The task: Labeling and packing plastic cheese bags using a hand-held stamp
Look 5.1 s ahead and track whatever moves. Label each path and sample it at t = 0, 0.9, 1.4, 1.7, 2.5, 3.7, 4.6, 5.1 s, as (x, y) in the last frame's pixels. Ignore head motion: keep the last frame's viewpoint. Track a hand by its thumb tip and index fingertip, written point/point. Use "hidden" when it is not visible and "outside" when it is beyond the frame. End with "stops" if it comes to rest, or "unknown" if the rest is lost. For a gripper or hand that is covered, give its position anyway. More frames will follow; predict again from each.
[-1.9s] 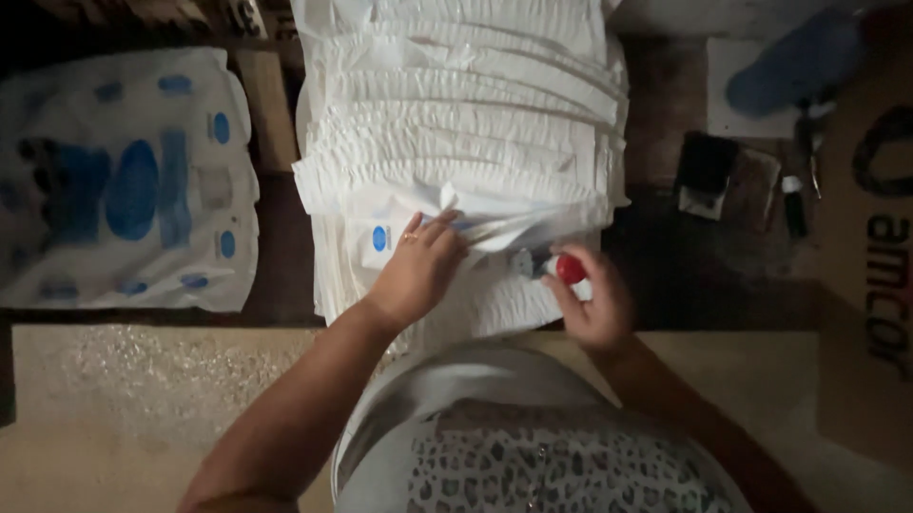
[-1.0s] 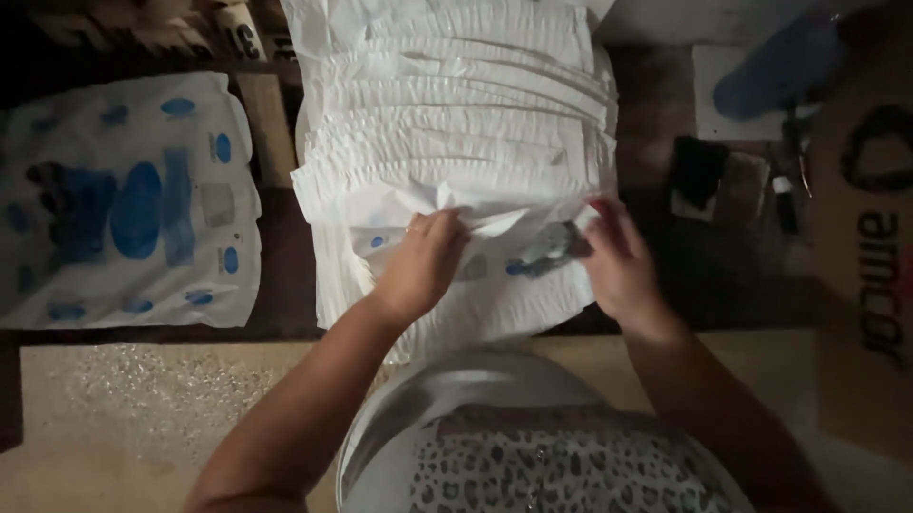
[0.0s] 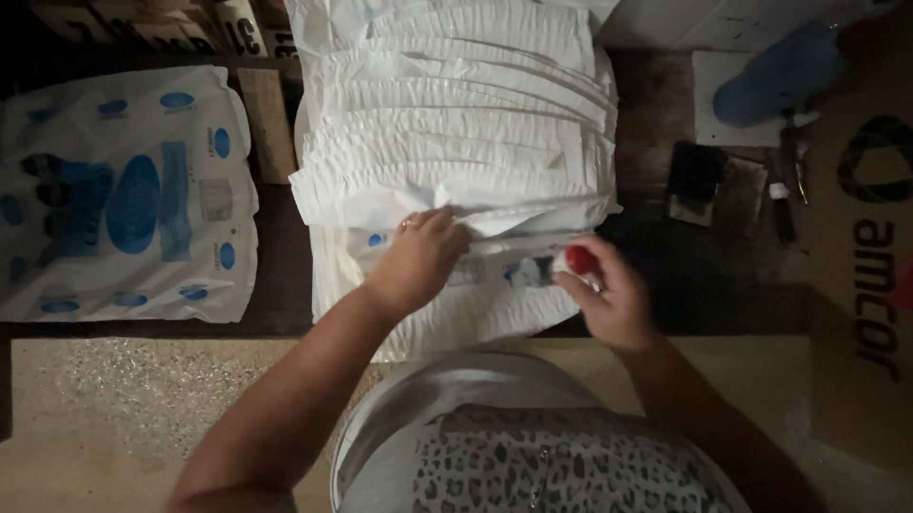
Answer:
hand stamp with red knob: (549, 268) (590, 259) (734, 229) (633, 264) (516, 230) (552, 311) (532, 290) (509, 292)
left hand: (465, 249)/(466, 242) (457, 308)/(473, 279) (460, 287)/(464, 283) (458, 272)/(459, 266) (472, 232)/(463, 222) (467, 234)/(462, 232) (408, 295)/(418, 279) (408, 228)/(419, 216)
right hand: (554, 276)/(574, 239) (617, 259)/(637, 228) (764, 231)/(796, 210) (659, 267)/(680, 237) (510, 238)/(520, 203) (526, 321)/(522, 303) (490, 277)/(490, 263) (496, 270)/(513, 235)

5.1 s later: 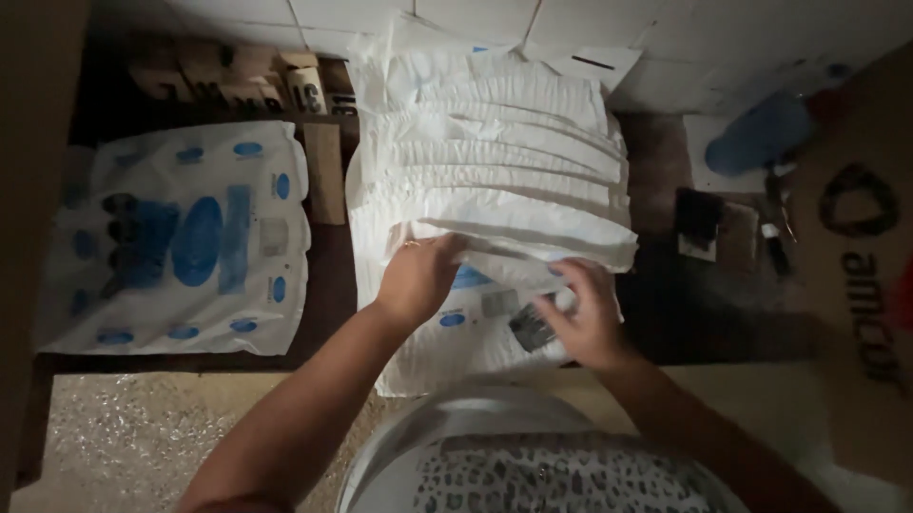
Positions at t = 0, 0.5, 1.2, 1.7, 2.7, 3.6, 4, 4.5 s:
bundle of folded white cheese bags: (492, 174) (492, 174) (492, 174) (492, 174) (492, 174) (492, 174) (492, 174) (484, 145)
single printed plastic cheese bag: (492, 278) (480, 269) (615, 201) (503, 300) (516, 504) (561, 485) outside (198, 442)
left hand: (452, 262)/(461, 252) (440, 275)/(453, 254) (429, 202)/(429, 187) (318, 257)/(341, 241) outside (466, 505)/(464, 491) outside (321, 440)/(268, 382)
right hand: (537, 297)/(553, 265) (524, 269)/(505, 266) (889, 125)/(863, 118) (664, 241)/(658, 242) outside (633, 451)/(645, 450) (564, 382)/(543, 372) (500, 165)/(486, 154)

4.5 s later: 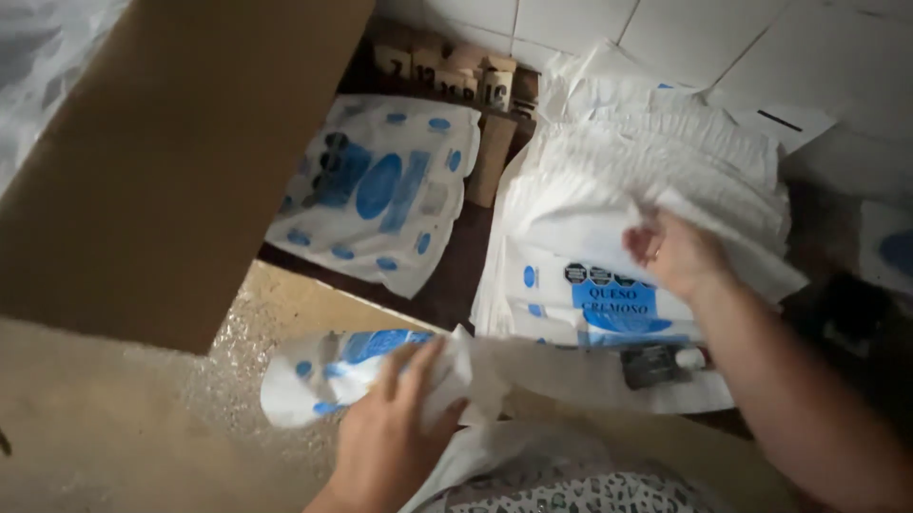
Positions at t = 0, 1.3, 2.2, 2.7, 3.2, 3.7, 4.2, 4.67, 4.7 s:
bundle of folded white cheese bags: (649, 185) (706, 191) (646, 197) (586, 189) (465, 293) (397, 349) (354, 367) (283, 424) (285, 425)
single printed plastic cheese bag: (374, 373) (417, 278) (396, 307) (475, 360) (399, 397) (395, 393) (370, 401) (301, 490) (299, 497)
left hand: (462, 406)/(437, 340) (548, 209)/(515, 231) (520, 317)/(512, 316) (560, 322)/(563, 309) (480, 401)/(473, 362) (452, 419)/(448, 373) (454, 460)/(412, 398) (336, 490)/(334, 489) (327, 485)/(330, 488)
right hand: (646, 210)/(632, 199) (643, 332)/(631, 297) (633, 305)/(580, 237) (602, 275)/(547, 215) (533, 357)/(480, 300) (520, 385)/(410, 341) (501, 381)/(450, 385) (499, 391)/(453, 374) (498, 392)/(453, 375)

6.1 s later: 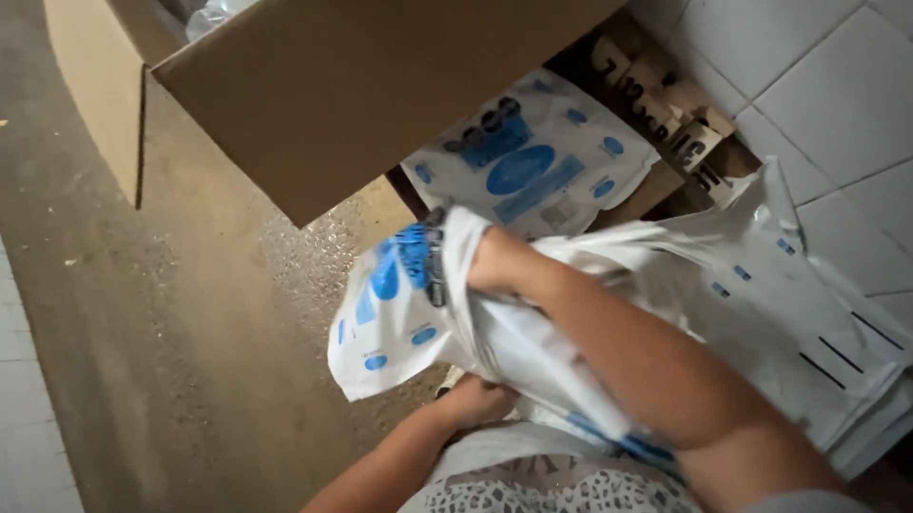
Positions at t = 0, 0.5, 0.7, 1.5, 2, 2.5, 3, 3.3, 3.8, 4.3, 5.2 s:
bundle of folded white cheese bags: (571, 313) (572, 309) (557, 344) (578, 335) (558, 315) (677, 320) (592, 178) (592, 203) stops
single printed plastic cheese bag: (402, 302) (390, 305) (385, 301) (446, 306) (440, 312) (543, 209) (530, 104) (531, 111) (535, 117) stops
flat Queso Cremoso bag: (686, 456) (686, 456) (686, 456) (686, 456) (686, 456) (686, 456) (686, 456) (686, 456) (686, 456) (652, 393) (714, 383)
left hand: (509, 393)/(520, 377) (490, 345)/(478, 337) (463, 308)/(439, 273) (554, 311)/(554, 311) (560, 306)/(540, 318) (710, 339)/(688, 333) (606, 171)/(612, 149) (564, 197)/(558, 141) (592, 382)/(634, 358) (547, 389)/(609, 397) (611, 432)/(654, 416)
right hand: (423, 296)/(410, 266) (442, 334)/(407, 292) (486, 337)/(487, 288) (708, 330)/(721, 309) (585, 344)/(581, 318) (572, 300)/(573, 301) (567, 226)/(566, 239) (674, 289)/(682, 266) (746, 332)/(754, 331) (731, 334)/(774, 309) (651, 511)/(676, 460)

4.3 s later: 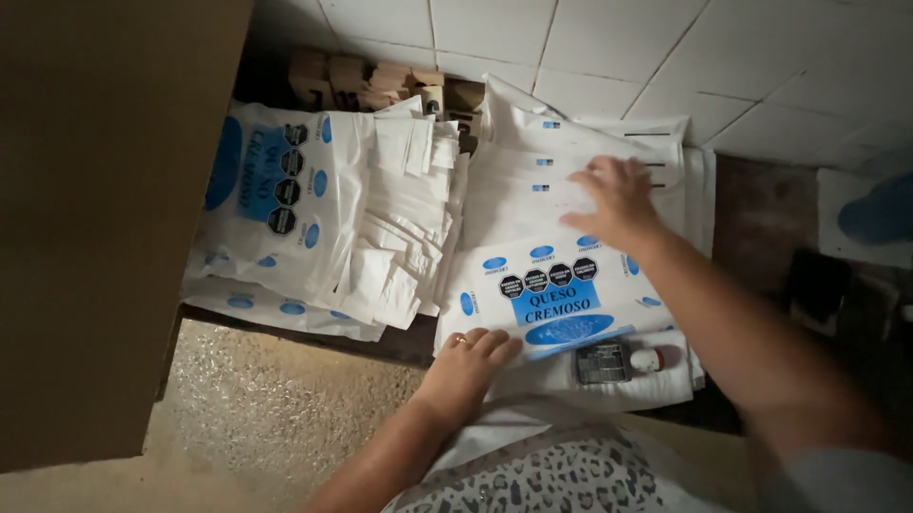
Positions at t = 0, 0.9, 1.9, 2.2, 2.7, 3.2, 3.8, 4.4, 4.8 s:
hand stamp with red knob: (616, 362) (613, 363) (564, 380) (552, 391) (550, 393) (551, 390) (546, 388) (543, 387) (541, 400)
flat Queso Cremoso bag: (553, 306) (573, 270) stops
left hand: (479, 377)/(523, 342) (546, 364)/(561, 326) (563, 373)/(568, 350) (548, 388)/(551, 366) (543, 392)/(546, 368) (544, 390)/(547, 367) (550, 392)/(535, 369) (552, 384)/(530, 376) (556, 414)/(533, 378)
right hand: (562, 220)/(573, 179) (617, 391)/(603, 340) (576, 410)/(581, 365) (565, 429)/(570, 373) (561, 429)/(569, 375) (557, 413)/(559, 381) (550, 427)/(557, 369) (547, 427)/(549, 381) (557, 438)/(555, 392)

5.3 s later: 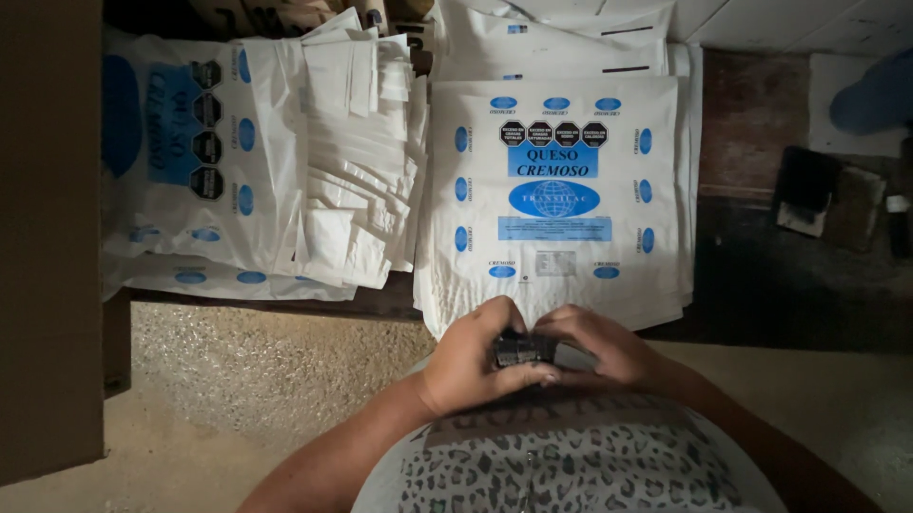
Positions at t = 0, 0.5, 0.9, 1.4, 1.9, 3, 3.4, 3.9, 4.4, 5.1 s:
hand stamp with red knob: (531, 351) (525, 358) (508, 363) (511, 341) (896, 228) (848, 186) (884, 180) (641, 246) (638, 247) (716, 270)
left hand: (550, 375)/(521, 328) (535, 382)/(516, 336) (518, 391)/(499, 344) (512, 357)/(502, 327) (584, 308)/(611, 259) (593, 293)/(602, 243) (600, 291)/(604, 243) (580, 283)/(580, 270) (574, 310)/(572, 272) (547, 266)/(551, 255)
right hand: (550, 376)/(535, 330) (535, 388)/(530, 326) (514, 395)/(513, 345) (522, 363)/(527, 332) (885, 247)/outside (859, 190)/(903, 164) (903, 179)/outside (633, 255)/(652, 213) (632, 253)/(652, 217) (747, 283)/(772, 240)

